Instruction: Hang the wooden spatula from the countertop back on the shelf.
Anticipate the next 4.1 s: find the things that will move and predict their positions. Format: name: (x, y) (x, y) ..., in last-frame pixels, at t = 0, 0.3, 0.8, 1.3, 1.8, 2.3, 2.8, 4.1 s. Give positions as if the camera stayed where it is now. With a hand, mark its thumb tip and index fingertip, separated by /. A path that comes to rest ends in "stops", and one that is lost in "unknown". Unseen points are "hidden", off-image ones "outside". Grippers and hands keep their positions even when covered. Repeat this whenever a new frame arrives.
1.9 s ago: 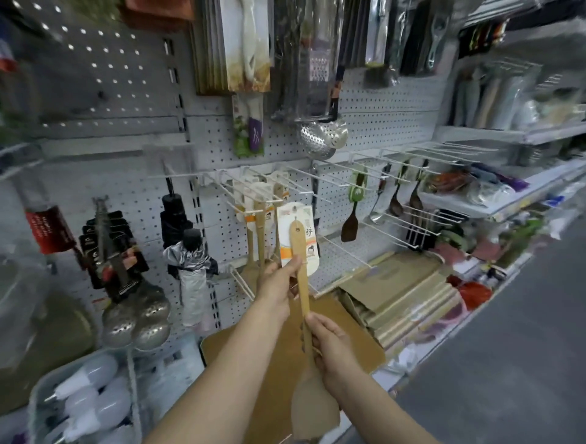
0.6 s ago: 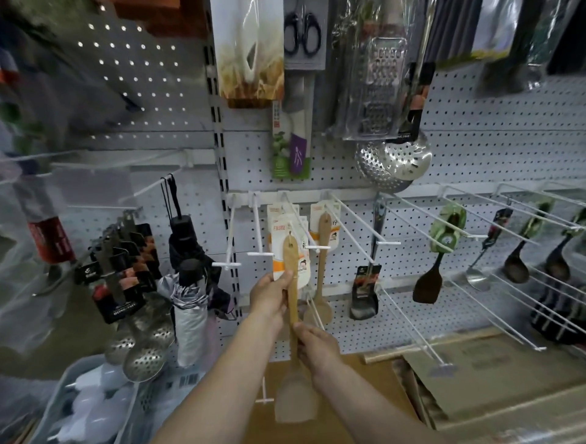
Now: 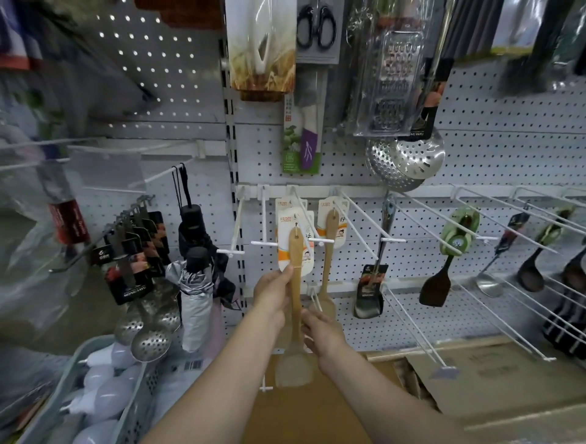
wooden spatula with white and orange card: (296, 305) (291, 284) (287, 289) stops
left hand: (293, 268)/(295, 272) (277, 304)/(275, 305) outside outside outside outside outside outside
right hand: (301, 313)/(300, 313) (291, 324)/(290, 323) (188, 435)/(191, 438) outside outside outside outside outside

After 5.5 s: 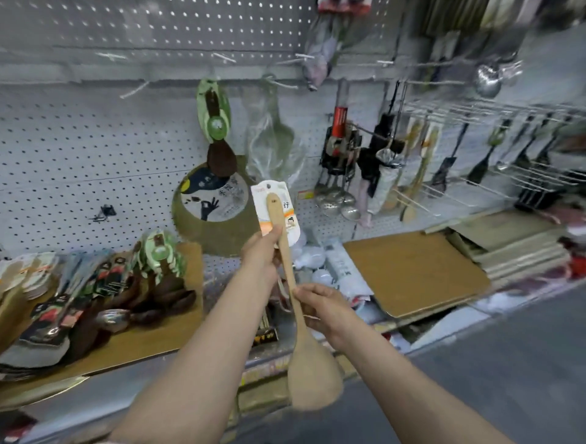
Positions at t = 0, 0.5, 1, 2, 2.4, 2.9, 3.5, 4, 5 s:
wooden spatula with white and orange card: (294, 295) (408, 250) (471, 224) (489, 197) (476, 191) (467, 186) (445, 179) (433, 174) (432, 168)
left hand: (281, 230)/(279, 234) (413, 204)/(410, 204) (482, 181)/(481, 182) (487, 157)/(484, 158) (479, 155)/(473, 156) (481, 153)/(466, 152) (447, 146)/(443, 145) (436, 141)/(433, 142) (441, 201)/(433, 206)
right hand: (293, 293)/(292, 295) (407, 244)/(403, 247) (470, 222)/(462, 225) (487, 200)/(483, 203) (477, 195)/(465, 200) (467, 195)/(457, 199) (444, 183)/(437, 186) (430, 178)/(425, 181) (450, 200)/(434, 209)

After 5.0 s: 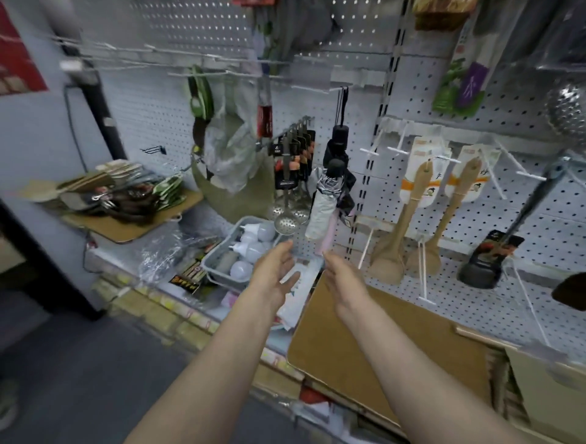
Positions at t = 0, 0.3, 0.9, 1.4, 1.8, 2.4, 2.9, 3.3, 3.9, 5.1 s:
wooden spatula with white and orange card: hidden hidden (78, 183) (78, 183) (78, 183) (78, 183) (80, 183) (82, 184) (81, 169) (141, 274)
left hand: (294, 242)/(295, 246) (217, 255)/(222, 256) (41, 232)/(52, 238) (22, 186)/(31, 193) (25, 156)/(26, 159) (70, 150)/(71, 154) (94, 155)/(95, 160) (94, 156)/(97, 161) (83, 136)/(92, 143) (167, 226)/(166, 227)
right hand: (316, 250)/(315, 256) (246, 256)/(249, 261) (71, 226)/(99, 234) (51, 190)/(55, 195) (58, 157)/(74, 167) (78, 162)/(86, 171) (85, 162)/(87, 169) (86, 163)/(88, 170) (78, 160)/(72, 160) (130, 261)/(124, 264)

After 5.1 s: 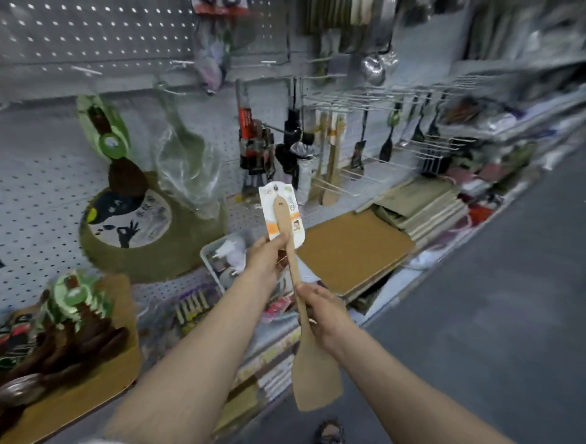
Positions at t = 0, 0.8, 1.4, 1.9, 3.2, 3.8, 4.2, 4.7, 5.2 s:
wooden spatula with white and orange card: (299, 295) (384, 202) (393, 183) (373, 180) (332, 163) stops
left hand: (287, 237)/(286, 238) (380, 155)/(377, 157) (386, 137)/(385, 138) (372, 138)/(368, 139) (347, 153)/(342, 155) (350, 213)/(345, 219) (303, 280)/(300, 286) (122, 435)/outside outside
right hand: (295, 286)/(293, 294) (387, 193)/(383, 198) (399, 171)/(396, 174) (379, 170)/(377, 173) (354, 161)/(352, 163) (356, 199)/(346, 209) (313, 255)/(305, 264) (173, 369)/(172, 373) (6, 356)/(17, 365)

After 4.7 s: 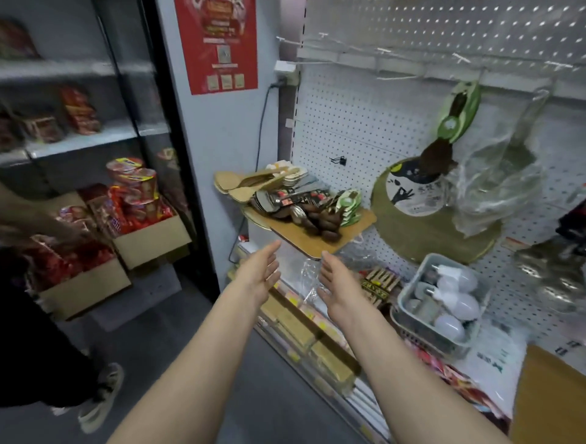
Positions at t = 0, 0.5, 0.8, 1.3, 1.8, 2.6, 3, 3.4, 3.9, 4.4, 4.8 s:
wooden spatula with white and orange card: (261, 186) (261, 186) (261, 186) (261, 186) (269, 202) (269, 186) (267, 174) (283, 182) (359, 250) (484, 353) outside
left hand: (283, 242)/(278, 249) (279, 180)/(279, 188) (271, 166)/(271, 171) (272, 158)/(271, 158) (288, 171)/(284, 178) (281, 159)/(282, 160) (275, 142)/(275, 142) (294, 139)/(293, 141) (387, 194)/(388, 195) (572, 293)/(572, 295) outside
right hand: (319, 251)/(319, 260) (303, 190)/(302, 198) (291, 179)/(291, 189) (279, 167)/(279, 173) (277, 166)/(273, 169) (272, 167)/(268, 172) (265, 159)/(261, 160) (279, 168)/(276, 171) (351, 236)/(348, 237) (488, 333)/(479, 330) outside

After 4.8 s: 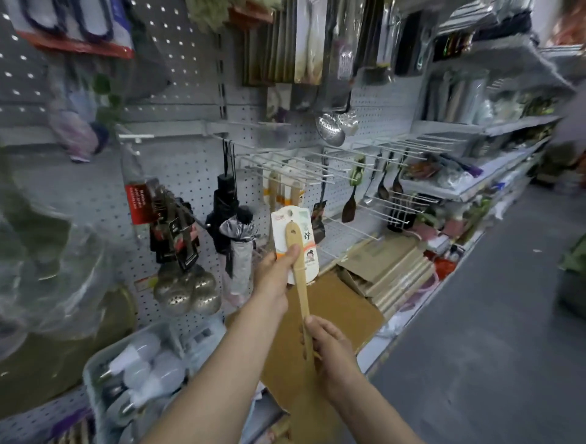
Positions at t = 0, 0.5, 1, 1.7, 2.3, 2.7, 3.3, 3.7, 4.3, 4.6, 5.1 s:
wooden spatula with white and orange card: (306, 325) (346, 272) (338, 264) (295, 240) (281, 228) (281, 228) (281, 228) hidden hidden hidden hidden
left hand: (300, 249)/(298, 251) (350, 200)/(329, 211) (336, 208)/(329, 210) (297, 199)/(292, 199) (301, 211)/(299, 213) (319, 264)/(317, 269) outside unknown
right hand: (304, 321)/(298, 321) (348, 265)/(344, 268) (345, 257)/(340, 259) (303, 239)/(300, 240) (309, 233)/(305, 235) (317, 260)/(313, 263) (203, 410)/(199, 418) outside unknown

